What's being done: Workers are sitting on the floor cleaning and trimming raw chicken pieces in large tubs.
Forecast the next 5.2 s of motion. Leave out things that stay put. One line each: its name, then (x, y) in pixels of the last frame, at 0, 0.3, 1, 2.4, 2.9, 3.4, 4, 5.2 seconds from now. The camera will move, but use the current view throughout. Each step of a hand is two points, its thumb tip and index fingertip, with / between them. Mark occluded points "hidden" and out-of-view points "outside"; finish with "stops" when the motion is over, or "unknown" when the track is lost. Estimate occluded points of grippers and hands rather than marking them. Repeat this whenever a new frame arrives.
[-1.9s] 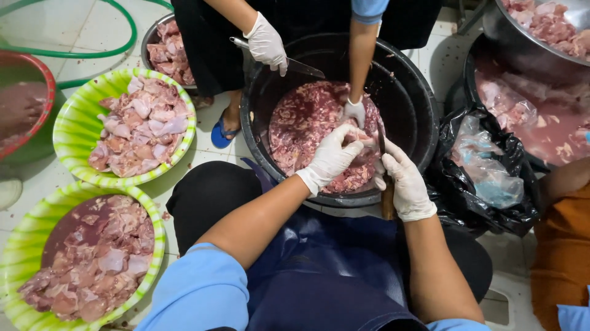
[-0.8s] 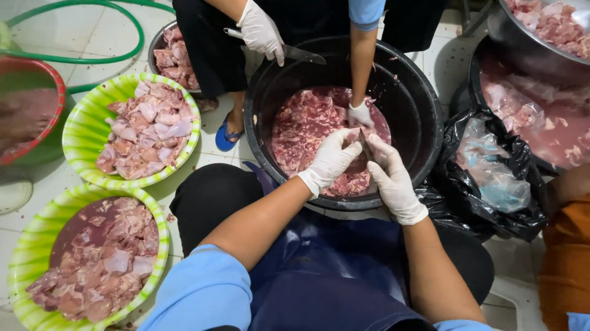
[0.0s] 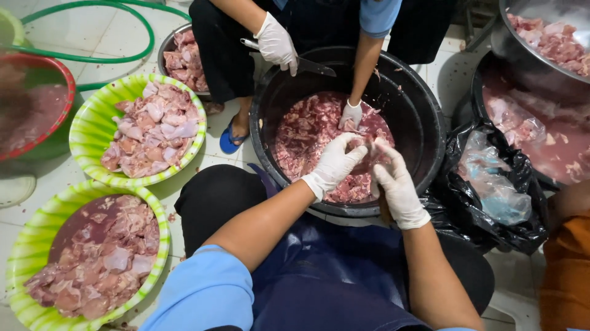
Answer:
wooden-handled knife: (381, 182) (390, 158) (380, 167) (386, 182) (390, 177) (390, 175) (385, 173) (396, 170)
left hand: (368, 146)/(365, 140) (376, 142)/(369, 141) (359, 134)/(361, 131) (361, 132)/(362, 128) (356, 134)/(358, 130) (362, 138)/(364, 132) (365, 138)/(366, 135) (351, 130)/(353, 129)
right hand: (374, 166)/(380, 141) (391, 140)/(397, 118) (383, 145)/(382, 129) (382, 157)/(389, 132) (391, 149)/(393, 131) (389, 148)/(391, 126) (376, 157)/(380, 135) (391, 146)/(394, 155)

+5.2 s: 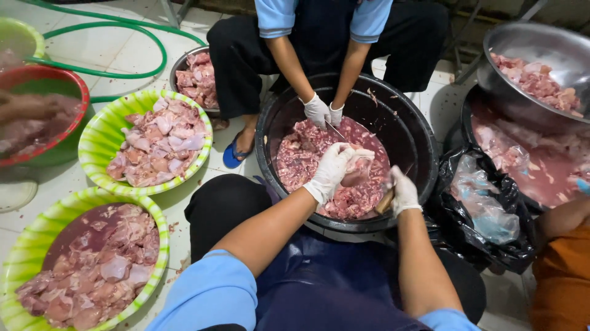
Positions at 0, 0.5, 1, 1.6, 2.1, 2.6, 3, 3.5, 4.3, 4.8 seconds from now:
wooden-handled knife: (393, 190) (456, 126) (420, 149) (377, 176) (383, 197) (386, 203) (397, 195) (391, 183) (395, 188) (383, 190)
raw chicken piece: (358, 165) (357, 162) (360, 158) (360, 156) (370, 158) (384, 167) (398, 162) (374, 166) stops
left hand: (351, 150)/(353, 149) (343, 150)/(371, 144) (349, 142)/(353, 141) (350, 136)/(351, 137) (379, 154)/(375, 145) (378, 185)/(378, 178) (364, 169)/(364, 162) (384, 174)/(374, 156) (361, 157)/(365, 152) (378, 181)/(376, 177)
right hand: (388, 167)/(391, 176) (439, 116)/(443, 125) (450, 99)/(455, 122) (362, 175)/(371, 186) (377, 170)/(372, 175) (401, 167)/(389, 176) (414, 171)/(407, 173) (381, 175)/(381, 170) (383, 167)/(385, 162) (375, 168)/(380, 167)

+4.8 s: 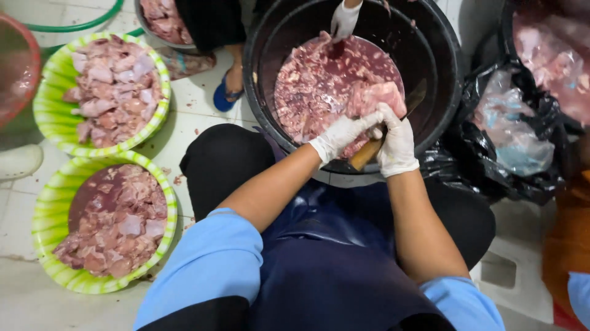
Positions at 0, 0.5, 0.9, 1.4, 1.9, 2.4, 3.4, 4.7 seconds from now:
wooden-handled knife: (385, 131) (365, 128) (397, 133) (385, 127) (372, 120) (372, 104) (388, 127) (370, 113)
raw chicken piece: (378, 104) (344, 99) (355, 90) (356, 110) (359, 112) (361, 113) (371, 111) (358, 104)
left hand: (381, 118)/(379, 112) (343, 75)/(332, 82) (368, 107)/(361, 88) (360, 133)/(363, 110) (369, 116)/(374, 102) (375, 108)/(367, 93) (384, 106)/(377, 95) (364, 96)/(354, 89)
right hand: (377, 103)/(383, 102) (357, 107)/(358, 109) (413, 107)/(394, 109) (368, 134)/(373, 95) (369, 122)/(373, 101) (369, 107)/(378, 92) (398, 89)/(388, 96) (369, 93)/(375, 80)

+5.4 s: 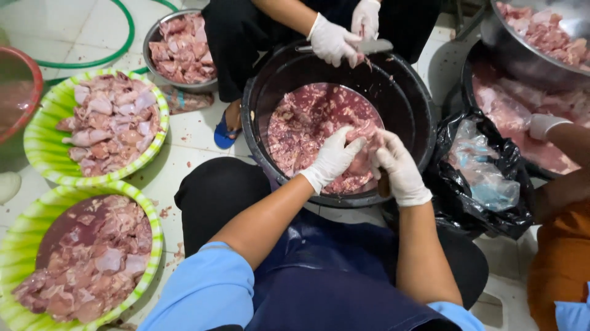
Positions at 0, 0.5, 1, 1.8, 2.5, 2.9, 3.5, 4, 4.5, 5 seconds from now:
wooden-handled knife: (382, 175) (373, 148) (369, 157) (391, 152) (380, 158) (369, 177) (365, 164) (365, 171) (373, 166) (381, 159)
raw chicken piece: (366, 149) (360, 148) (361, 148) (378, 148) (363, 140) (359, 138) (355, 139) (356, 136) (360, 144) (367, 150)
left hand: (366, 141)/(362, 133) (364, 149)/(369, 121) (367, 156)/(361, 140) (370, 149)/(367, 135) (361, 134)/(358, 129) (359, 142)/(361, 134) (363, 139)/(356, 131) (351, 131)/(350, 125) (352, 129)/(343, 121) (373, 135)/(361, 132)
right hand: (378, 148)/(376, 132) (369, 152)/(371, 139) (370, 147)/(373, 143) (401, 134)/(391, 138) (386, 136)/(377, 136) (361, 151)/(363, 136) (363, 147)/(363, 135) (369, 142)/(367, 135) (387, 134)/(377, 145) (391, 123)/(377, 137)

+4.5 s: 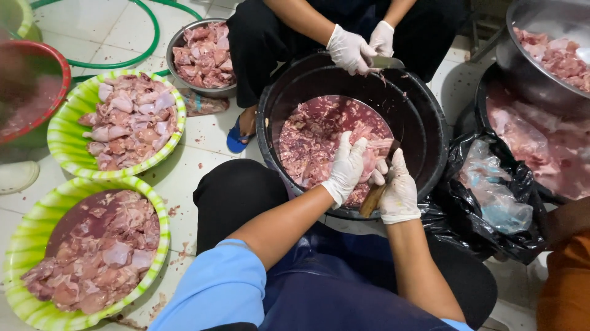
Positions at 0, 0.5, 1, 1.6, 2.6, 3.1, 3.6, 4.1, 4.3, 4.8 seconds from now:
wooden-handled knife: (383, 178) (392, 172) (381, 185) (395, 198) (410, 200) (376, 196) (374, 197) (371, 193) (371, 191) (366, 199)
raw chicken piece: (372, 156) (378, 163) (357, 180) (337, 172) (322, 165) (327, 164) (329, 165) (332, 168) (336, 174) (343, 186)
left hand: (365, 141)/(356, 133) (385, 148)/(373, 145) (362, 168)/(353, 161) (341, 157)/(331, 152) (332, 150)/(326, 143) (338, 147)/(336, 146) (342, 146)/(342, 142) (341, 146)/(352, 145) (344, 149)/(355, 140) (351, 156)/(357, 159)
right hand: (399, 148)/(388, 158) (403, 138)/(389, 151) (386, 158)/(383, 168) (406, 176)/(399, 182) (423, 179)/(414, 182) (379, 172)/(374, 182) (373, 173)/(370, 183) (371, 169)/(367, 181) (380, 168)/(366, 191) (366, 190)/(350, 173)

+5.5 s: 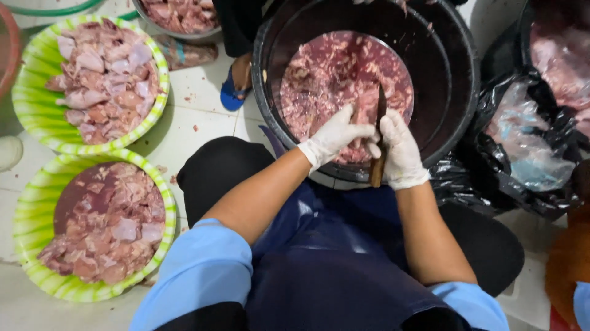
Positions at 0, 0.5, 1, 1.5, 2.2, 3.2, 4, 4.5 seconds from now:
wooden-handled knife: (380, 136) (389, 137) (383, 146) (397, 148) (436, 148) (504, 168) (519, 159) (526, 159)
raw chicken piece: (362, 115) (362, 114) (351, 120) (306, 99) (105, 228) hidden hidden hidden
left hand: (381, 129)/(370, 119) (364, 117)/(365, 113) (352, 111)/(353, 109) (310, 72)/(311, 75) (103, 215)/(104, 218) (346, 139)/(343, 139) (360, 156)/(361, 139) (355, 169)/(356, 149)
right hand: (384, 119)/(377, 114) (389, 121)/(384, 100) (384, 123)/(372, 106) (417, 110)/(405, 113) (444, 136)/(427, 134) (530, 153)/(509, 144) (536, 152)/(520, 147) (542, 156)/(524, 145)

